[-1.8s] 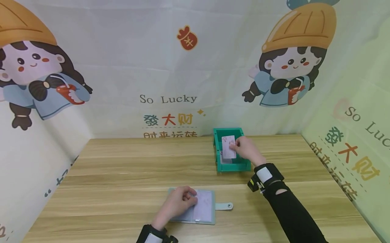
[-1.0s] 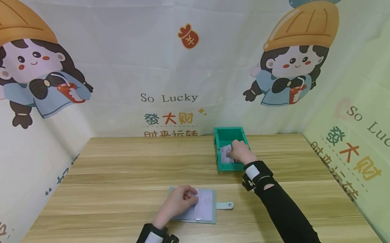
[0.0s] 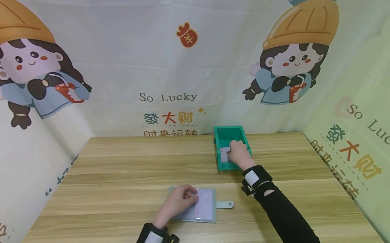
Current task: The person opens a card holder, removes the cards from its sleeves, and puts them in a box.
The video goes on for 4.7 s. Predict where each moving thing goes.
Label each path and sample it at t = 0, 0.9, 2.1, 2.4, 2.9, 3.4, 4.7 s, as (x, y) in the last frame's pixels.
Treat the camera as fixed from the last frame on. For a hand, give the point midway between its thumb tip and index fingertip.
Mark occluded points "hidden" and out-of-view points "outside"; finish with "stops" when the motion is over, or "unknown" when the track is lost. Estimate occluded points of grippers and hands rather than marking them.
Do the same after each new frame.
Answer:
left hand: (194, 191) (193, 190) (189, 187) (189, 187) (189, 185) (189, 181) (178, 185)
right hand: (225, 150) (208, 163) (201, 191) (203, 191) (201, 194) (194, 193) (201, 191)

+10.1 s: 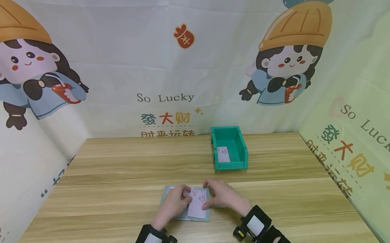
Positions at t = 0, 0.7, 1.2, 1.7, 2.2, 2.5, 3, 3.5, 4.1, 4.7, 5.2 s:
pink patterned card: (197, 203) (198, 204) (197, 203) (196, 203) (196, 203) (194, 203) (192, 202) (188, 201) (181, 192) (193, 191) (199, 192)
left hand: (188, 189) (188, 189) (187, 189) (186, 189) (187, 190) (185, 190) (183, 190) (180, 187) (173, 178) (184, 180) (189, 186)

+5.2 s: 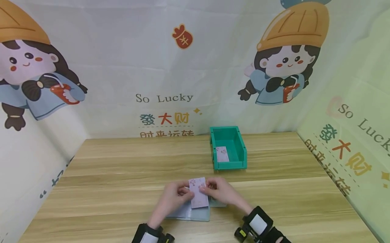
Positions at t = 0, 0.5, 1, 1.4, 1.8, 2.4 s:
pink patterned card: (199, 192) (212, 174) (225, 151) (227, 147) (224, 151) (222, 154)
left hand: (189, 186) (188, 193) stops
right hand: (198, 186) (211, 170) (223, 149) (224, 144) (221, 148) (218, 151)

